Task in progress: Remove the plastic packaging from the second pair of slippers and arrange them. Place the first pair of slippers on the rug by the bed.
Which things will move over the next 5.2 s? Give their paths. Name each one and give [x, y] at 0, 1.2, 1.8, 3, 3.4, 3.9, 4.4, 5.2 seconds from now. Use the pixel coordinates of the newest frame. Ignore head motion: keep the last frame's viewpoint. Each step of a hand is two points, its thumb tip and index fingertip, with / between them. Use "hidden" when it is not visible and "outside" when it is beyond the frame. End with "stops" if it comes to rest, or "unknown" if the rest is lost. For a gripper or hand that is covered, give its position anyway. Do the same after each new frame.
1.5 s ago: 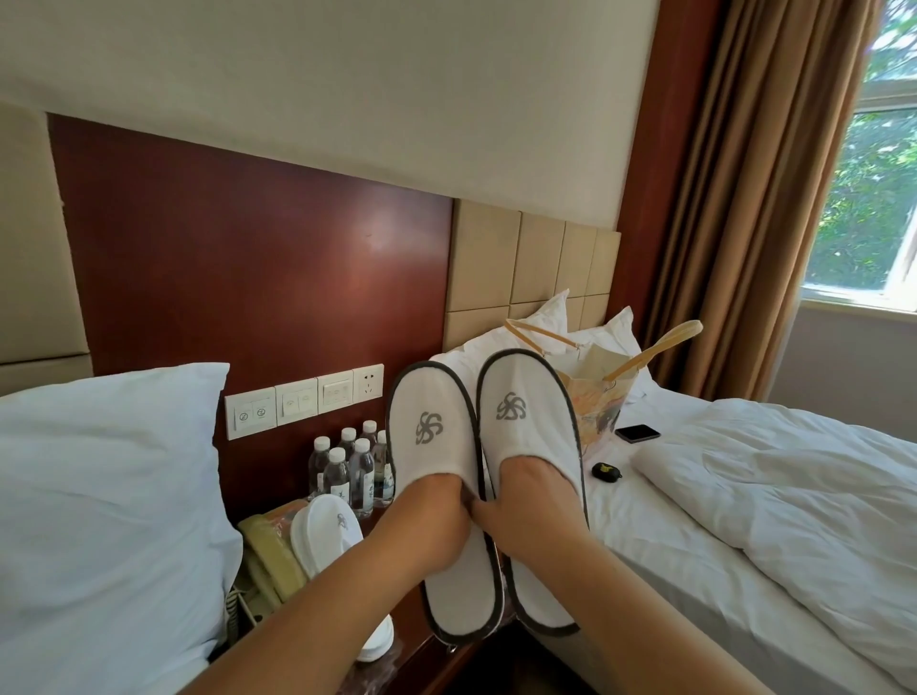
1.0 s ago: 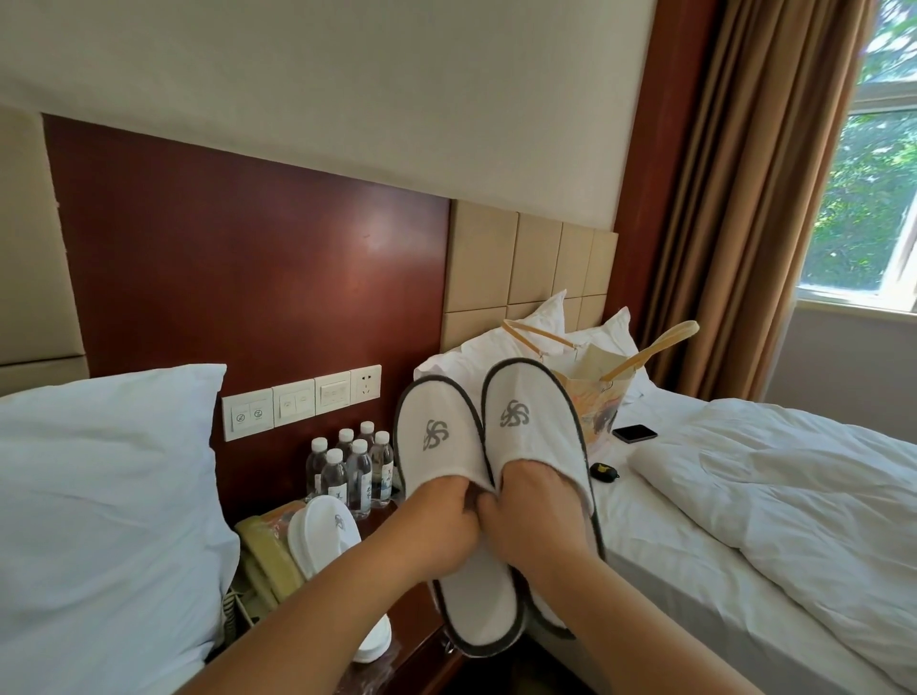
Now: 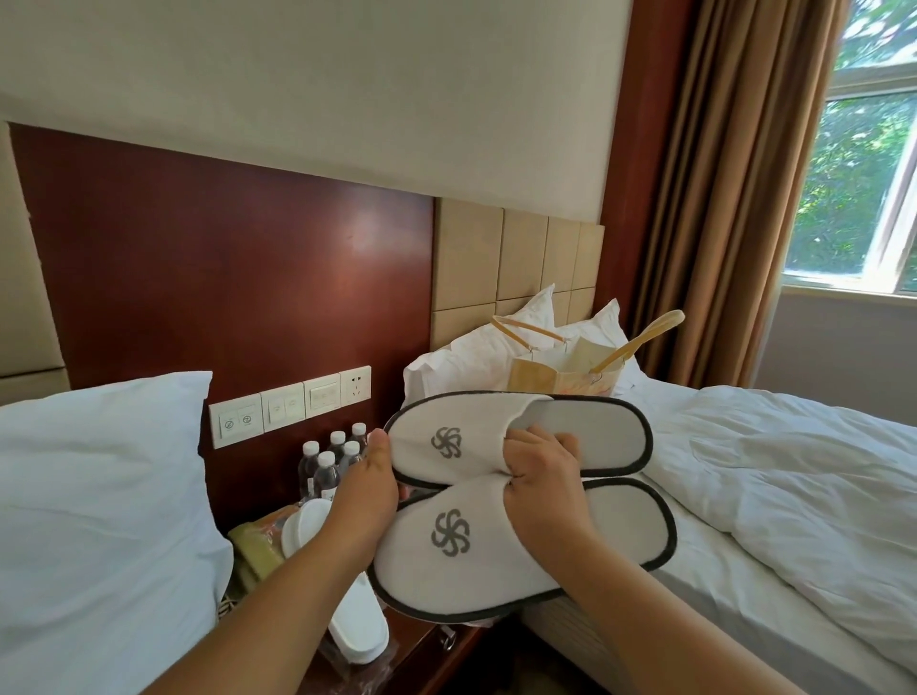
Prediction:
white slipper with dark trim: [519, 437] [551, 451] [688, 603] outside outside outside outside outside
white slipper with dark trim: [519, 549] [575, 545] outside outside outside outside outside outside
left hand: [373, 428]/[386, 449] [431, 475]/[462, 488] [651, 581]/[714, 546] outside outside outside outside outside
right hand: [517, 474]/[506, 490] [538, 475]/[544, 483] [718, 629]/[729, 641] outside outside outside outside outside

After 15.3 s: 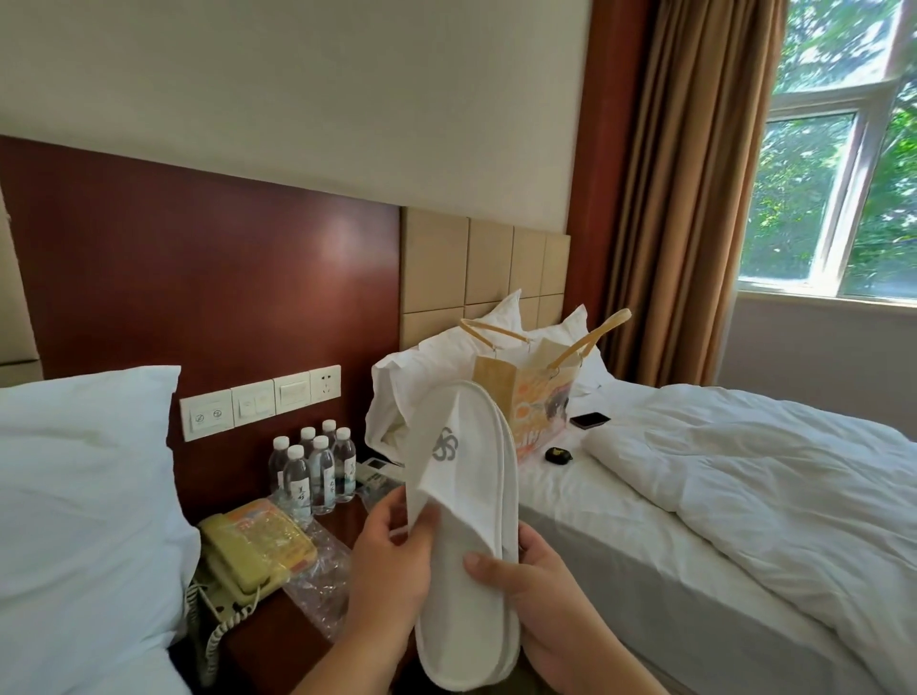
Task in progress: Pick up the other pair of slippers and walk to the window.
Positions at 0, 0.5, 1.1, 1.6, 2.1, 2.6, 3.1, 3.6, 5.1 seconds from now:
all-white slipper with logo: [461, 530] [449, 454] [424, 485] [421, 494] [432, 497] [456, 489] [471, 479] [474, 445] [466, 455]
all-white slipper with logo: [509, 530] [506, 522] [505, 504] [524, 500] [525, 502] [507, 480] [512, 468] [519, 429] [574, 453]
left hand: [440, 497]/[422, 482] [501, 534]/[460, 469] [396, 479]/[403, 469] [392, 489]/[377, 466] [417, 489]/[394, 467] [468, 493]/[473, 486] [492, 470]/[487, 456] [477, 418]/[483, 396] [502, 470]/[504, 437]
right hand: [457, 577]/[467, 532] [519, 498]/[493, 502] [503, 519]/[496, 508] [532, 521]/[525, 512] [513, 532]/[521, 508] [504, 496]/[490, 475] [506, 471]/[496, 461] [514, 419]/[488, 396] [560, 443]/[546, 446]

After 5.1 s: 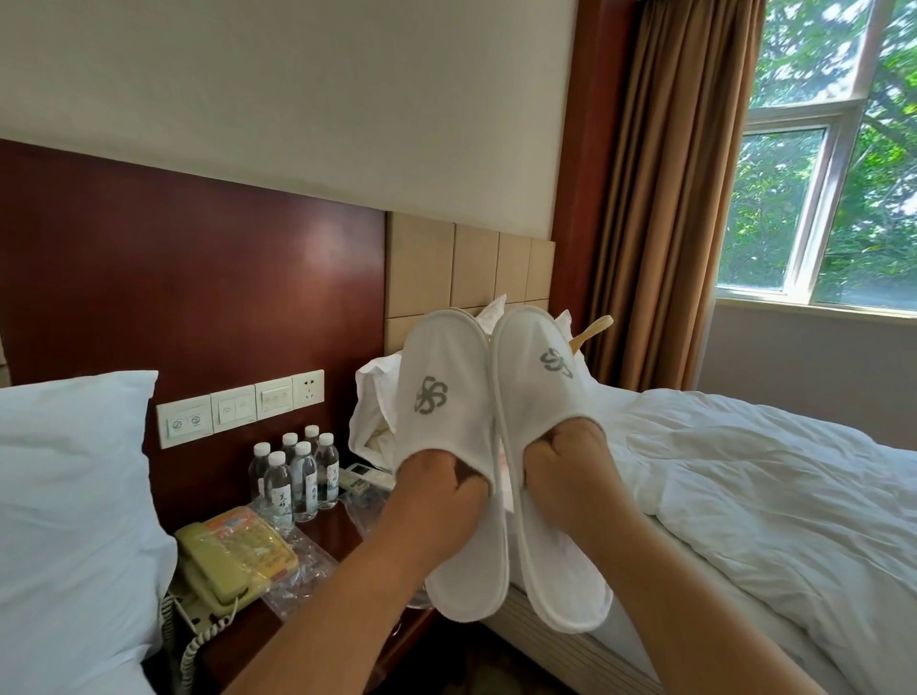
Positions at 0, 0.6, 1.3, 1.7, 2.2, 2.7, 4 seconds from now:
all-white slipper with logo: [449, 461] [436, 457] [464, 471] [472, 477] [486, 478] [502, 508] [718, 609]
all-white slipper with logo: [552, 461] [563, 467] [573, 466] [582, 476] [599, 481] [603, 492] [718, 470]
left hand: [483, 478]/[485, 444] [453, 502]/[450, 476] [486, 497]/[477, 459] [497, 502]/[488, 450] [512, 502]/[502, 466] [527, 552]/[537, 482] [541, 437]/[555, 494]
right hand: [540, 451]/[525, 454] [531, 456]/[541, 432] [550, 455]/[547, 451] [543, 478]/[544, 496] [546, 513]/[577, 525] [533, 507]/[551, 489] [737, 527]/[741, 526]

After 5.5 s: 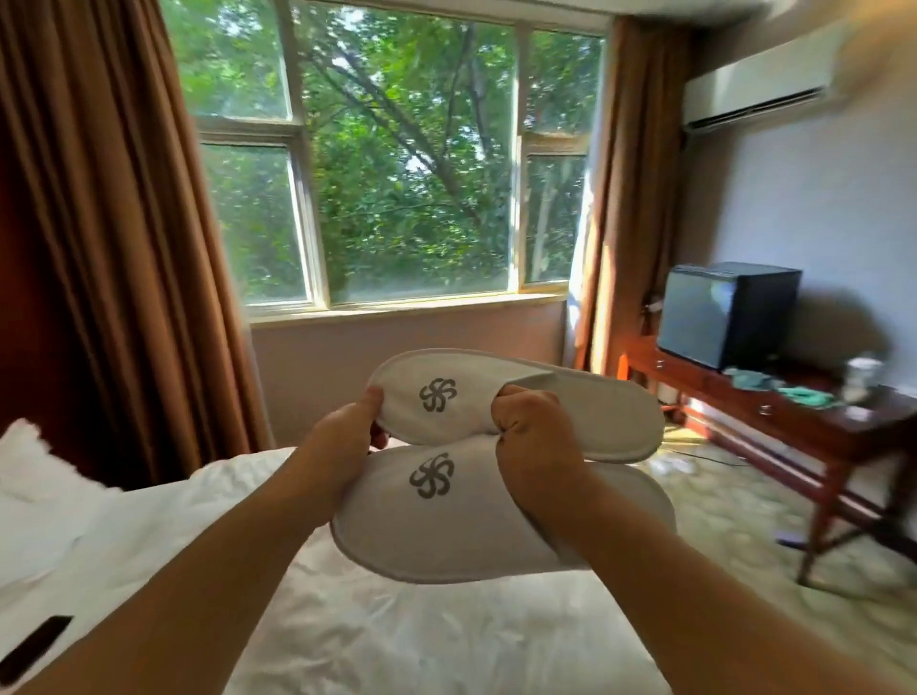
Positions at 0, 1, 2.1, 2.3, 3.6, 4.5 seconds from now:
all-white slipper with logo: [494, 516] [914, 462] outside [890, 356] [726, 302] [632, 289]
all-white slipper with logo: [516, 406] outside outside [893, 318] [710, 286] [625, 278]
left hand: [372, 382]/[388, 433] [778, 345]/[783, 386] [827, 303]/[825, 340] [803, 304]/[804, 338] [666, 288]/[672, 309] [588, 282]/[598, 295]
right hand: [485, 433]/[476, 434] [900, 395]/[895, 394] [904, 326]/[905, 332] [866, 324]/[866, 321] [710, 293]/[712, 289] [624, 284]/[634, 276]

